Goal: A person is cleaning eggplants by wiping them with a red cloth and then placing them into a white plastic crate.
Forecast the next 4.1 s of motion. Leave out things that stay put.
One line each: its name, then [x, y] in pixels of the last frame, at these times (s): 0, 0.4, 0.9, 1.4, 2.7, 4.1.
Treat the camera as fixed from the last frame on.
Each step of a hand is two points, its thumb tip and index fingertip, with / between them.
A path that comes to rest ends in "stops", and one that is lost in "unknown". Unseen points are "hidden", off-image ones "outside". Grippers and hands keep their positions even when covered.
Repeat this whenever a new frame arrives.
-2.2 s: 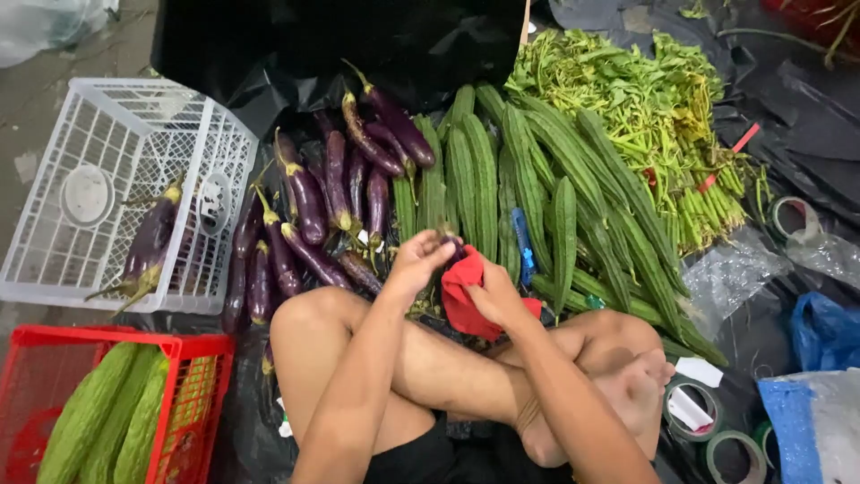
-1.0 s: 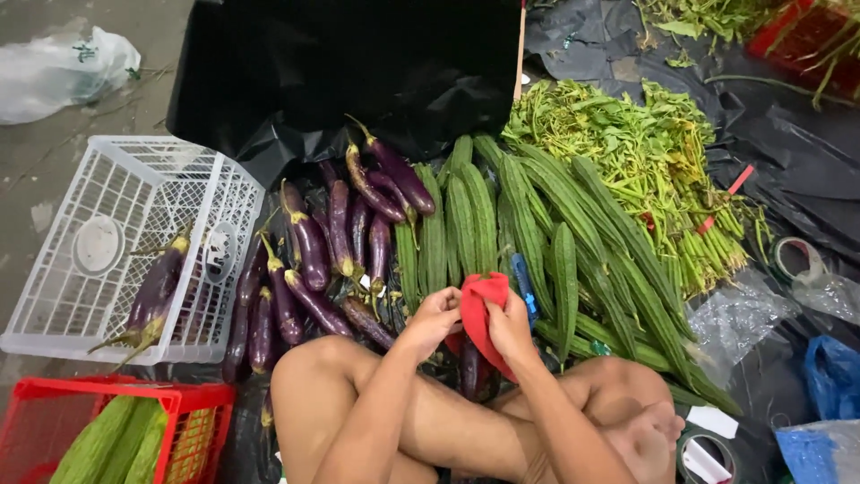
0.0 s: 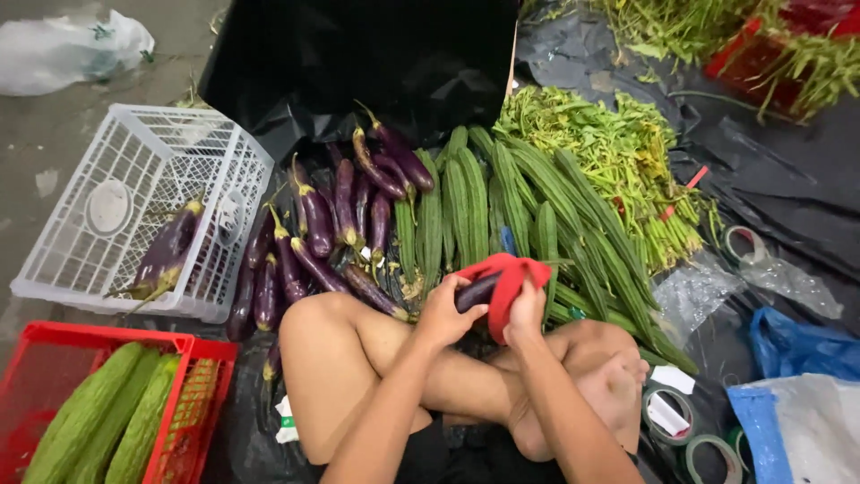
red cloth: [508, 285] [507, 302] [499, 306] [495, 294] [494, 291] [504, 332]
slender purple eggplant: [481, 289] [490, 307] [494, 298] [482, 322] [489, 332] [477, 340]
left hand: [485, 309]/[470, 286] [497, 332]/[481, 306] [492, 323]/[483, 306] [495, 321]/[488, 311] [507, 326]/[494, 301] [499, 317]/[492, 306]
right hand: [527, 275]/[520, 269] [513, 289]/[510, 283] [497, 296]/[496, 295] [499, 278]/[495, 280] [495, 280]/[492, 289] [560, 322]/[528, 335]

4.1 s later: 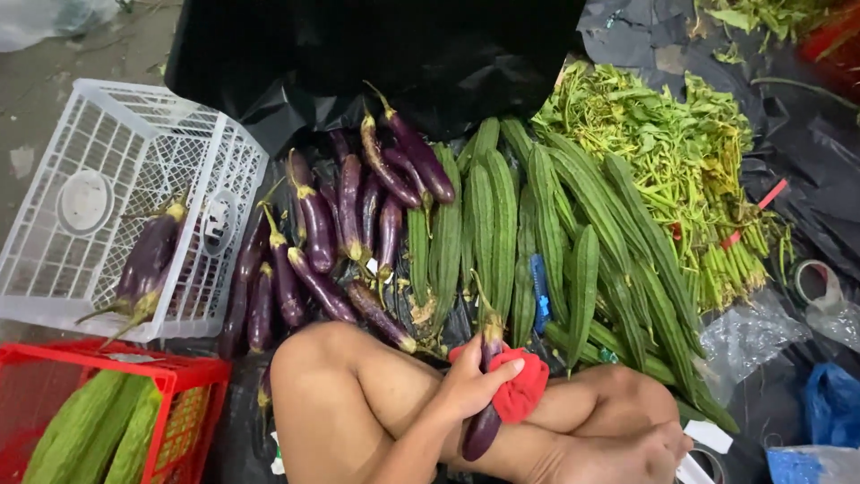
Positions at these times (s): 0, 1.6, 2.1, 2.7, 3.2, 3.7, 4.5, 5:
red cloth: [519, 383] [518, 388] [515, 386] [516, 382] [520, 382] [504, 370] [480, 314] [456, 332]
slender purple eggplant: [486, 390] [488, 394] [488, 396] [491, 392] [494, 394] [469, 381] [471, 352] [447, 311]
left hand: [514, 367]/[505, 345] [515, 374]/[506, 353] [513, 374]/[504, 350] [519, 373]/[506, 355] [522, 370]/[510, 343] [498, 350]/[497, 335] [486, 322]/[485, 310] [443, 288]/[439, 281]

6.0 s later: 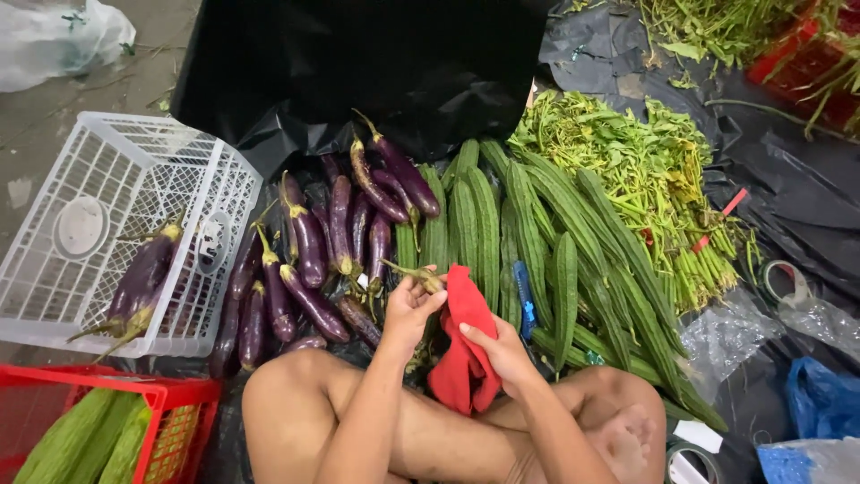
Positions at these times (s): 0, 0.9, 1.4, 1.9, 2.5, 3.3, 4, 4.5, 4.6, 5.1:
slender purple eggplant: [451, 309] [447, 305] [419, 283] [458, 307] [455, 309] [452, 309] [454, 306] [451, 305] [462, 310] [440, 308]
left hand: [447, 297]/[432, 266] [441, 291]/[428, 280] [393, 271]/[387, 262] [459, 300]/[447, 284] [464, 307]/[453, 293] [455, 302]/[446, 289] [463, 305]/[452, 291] [458, 297]/[445, 288] [473, 312]/[460, 297] [431, 285]/[415, 283]
right hand: [456, 325]/[462, 322] [451, 333]/[462, 328] [453, 319]/[465, 316] [449, 329]/[462, 317] [450, 336]/[462, 320] [446, 338]/[458, 325] [448, 337]/[458, 318] [452, 338]/[463, 322] [459, 342]/[465, 322] [440, 344]/[451, 331]

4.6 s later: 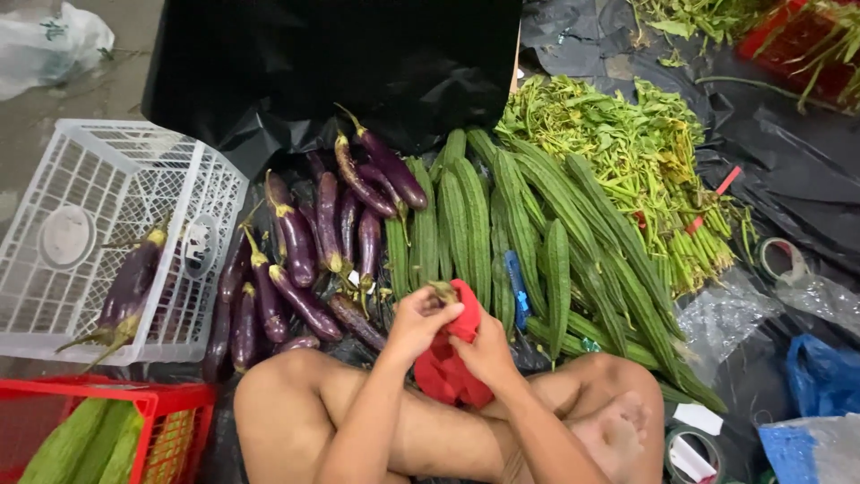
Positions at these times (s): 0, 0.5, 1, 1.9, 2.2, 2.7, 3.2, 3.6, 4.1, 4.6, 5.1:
red cloth: [450, 352] [444, 349] [447, 353] [446, 351] [441, 356] [446, 362] [454, 345] [485, 296] [515, 297] [514, 291] [546, 303]
slender purple eggplant: [451, 304] [429, 302] [432, 299] [418, 289] [436, 303] [446, 312] [407, 280] [451, 345] [463, 347] [461, 345] [449, 332]
left hand: [463, 306]/[449, 291] [419, 279]/[403, 278] [444, 298]/[430, 286] [417, 280]/[402, 275] [451, 307]/[440, 293] [462, 320]/[449, 306] [375, 270]/[382, 267] [467, 304]/[471, 307] [475, 324]/[480, 316] [470, 323]/[477, 317] [454, 305]/[459, 305]
right hand: [449, 336]/[455, 316] [430, 338]/[441, 325] [438, 333]/[454, 325] [440, 331]/[449, 316] [435, 339]/[445, 320] [444, 343]/[450, 323] [468, 311]/[468, 312] [494, 296]/[486, 289] [535, 282]/[548, 279] [537, 281]/[543, 278] [598, 292]/[601, 297]

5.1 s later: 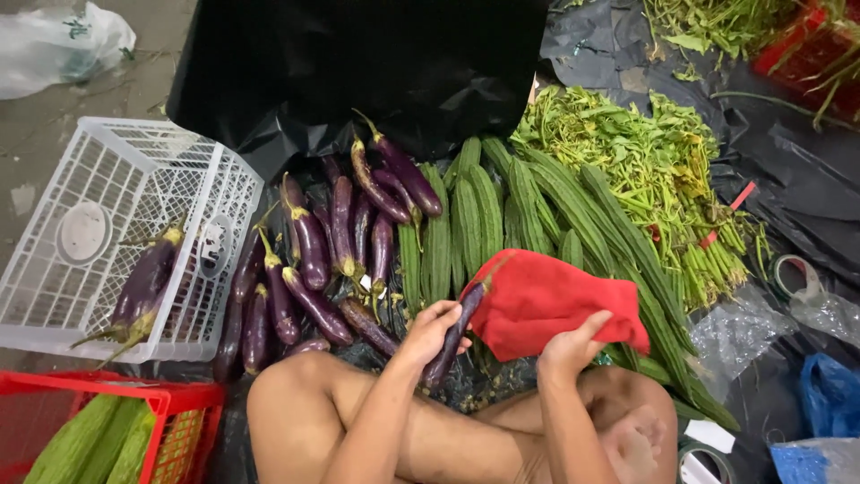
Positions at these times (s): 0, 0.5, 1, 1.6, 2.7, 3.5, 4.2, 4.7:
red cloth: [551, 307] [515, 295] [510, 307] [531, 296] [476, 298] [307, 345] [307, 345] [464, 312]
slender purple eggplant: [453, 335] [463, 346] [466, 351] [431, 305] [429, 306] [240, 403] [130, 283] [138, 278]
left hand: [459, 308]/[463, 308] [475, 326]/[471, 314] [481, 329]/[476, 316] [426, 282]/[436, 277] [436, 301]/[422, 282] [183, 463]/[223, 397] [117, 313]/[102, 304] [243, 277]/[217, 256]
right hand: [603, 296]/[605, 301] [526, 296]/[513, 307] [521, 300]/[524, 308] [517, 302]/[527, 292] [464, 337]/[482, 294] [252, 391]/[226, 371] [289, 382]/[277, 355] [433, 337]/[440, 327]

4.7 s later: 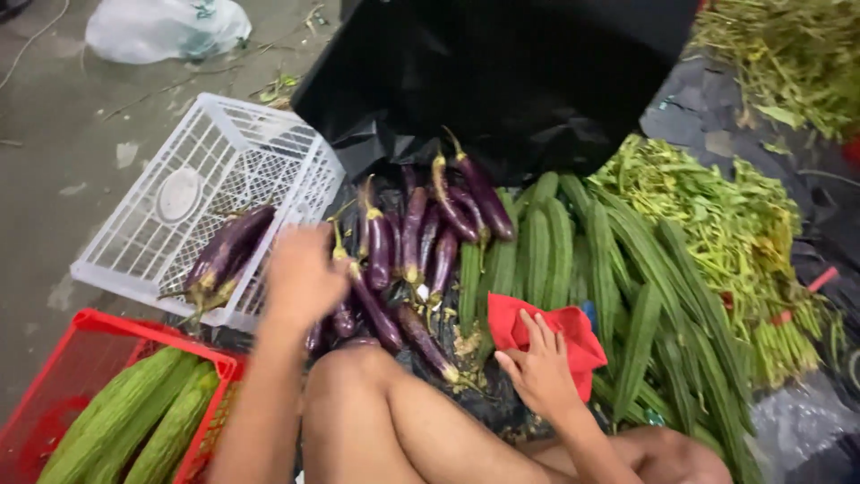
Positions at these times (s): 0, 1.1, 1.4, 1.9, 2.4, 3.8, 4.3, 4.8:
red cloth: [551, 342] [579, 366] [589, 352] [597, 349] [586, 332] [563, 347] [562, 359] [583, 342]
blemished purple eggplant: [425, 342] [417, 327] [457, 342] [486, 332] [498, 370] [490, 327] [492, 329] [507, 342]
left hand: [344, 264]/[323, 240] [440, 341]/[439, 343] [478, 360]/[449, 341] [487, 312]/[491, 307] [513, 334]/[516, 323] [492, 311]/[492, 297] [494, 312]/[494, 297] [521, 329]/[512, 313]
right hand: [497, 358]/[503, 349] [530, 364]/[529, 355] [599, 354]/[609, 349] [602, 350]/[610, 345] [524, 335]/[529, 306] [513, 350]/[507, 337] [536, 342]/[537, 321] [568, 352]/[573, 353]

